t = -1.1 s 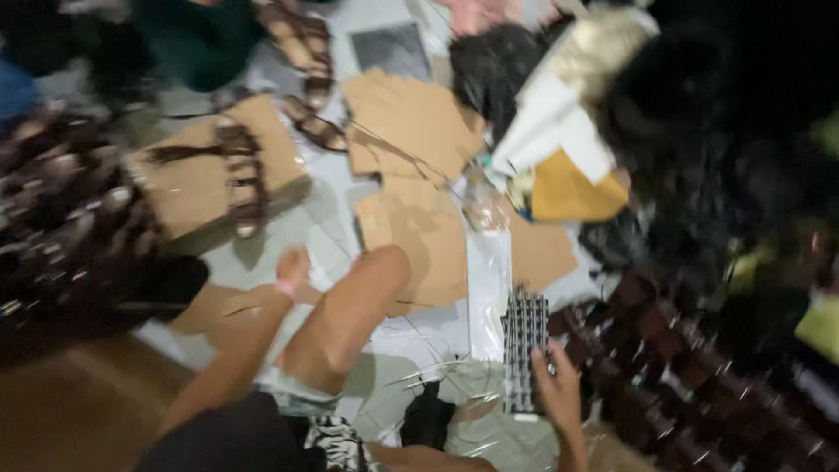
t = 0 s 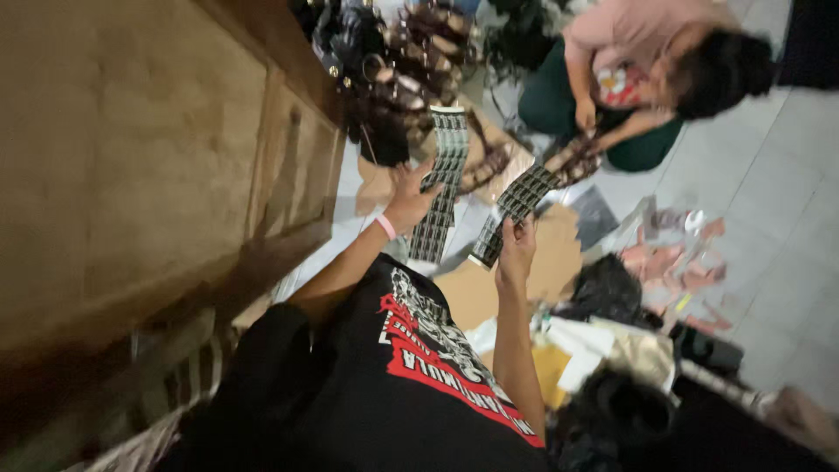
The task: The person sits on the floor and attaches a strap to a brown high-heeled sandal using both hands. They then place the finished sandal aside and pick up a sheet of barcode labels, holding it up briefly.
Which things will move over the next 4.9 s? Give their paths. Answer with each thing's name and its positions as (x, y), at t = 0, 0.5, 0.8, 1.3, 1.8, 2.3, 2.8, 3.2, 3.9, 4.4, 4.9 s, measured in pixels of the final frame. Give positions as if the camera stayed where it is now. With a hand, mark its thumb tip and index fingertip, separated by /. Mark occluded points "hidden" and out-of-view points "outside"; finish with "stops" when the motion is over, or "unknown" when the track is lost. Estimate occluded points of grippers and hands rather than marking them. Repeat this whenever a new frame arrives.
black barcode label sheet: (442, 184) outside outside outside outside outside outside outside outside outside outside
black barcode label sheet: (514, 210) outside outside outside outside outside outside outside outside outside outside
left hand: (452, 180)/(445, 144) (435, 13)/outside outside outside outside outside outside outside outside outside outside
right hand: (507, 201)/(517, 186) outside outside outside outside outside outside outside outside outside outside

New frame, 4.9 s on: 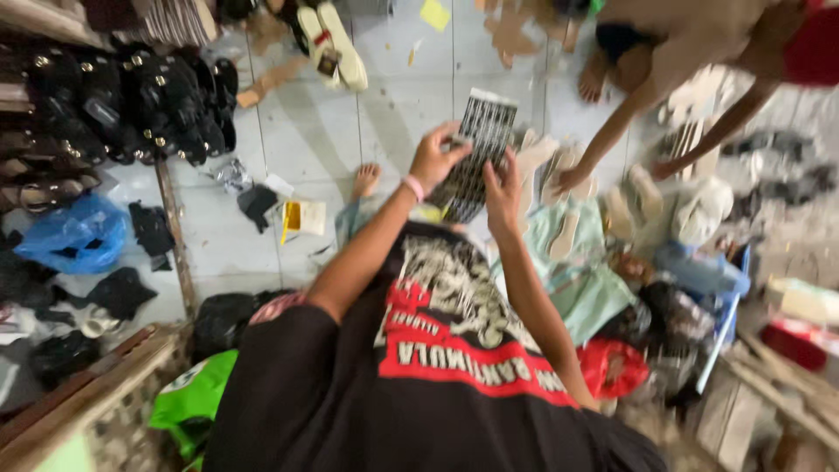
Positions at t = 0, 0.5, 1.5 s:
black barcode label sheet: (461, 155) (537, 174) (595, 206)
black barcode label sheet: (485, 151) (560, 187) (619, 226)
left hand: (477, 142)/(474, 122) (552, 180)/(544, 167) (608, 196)/(614, 191)
right hand: (485, 158)/(501, 137) (554, 186)/(551, 179) (648, 212)/(645, 205)

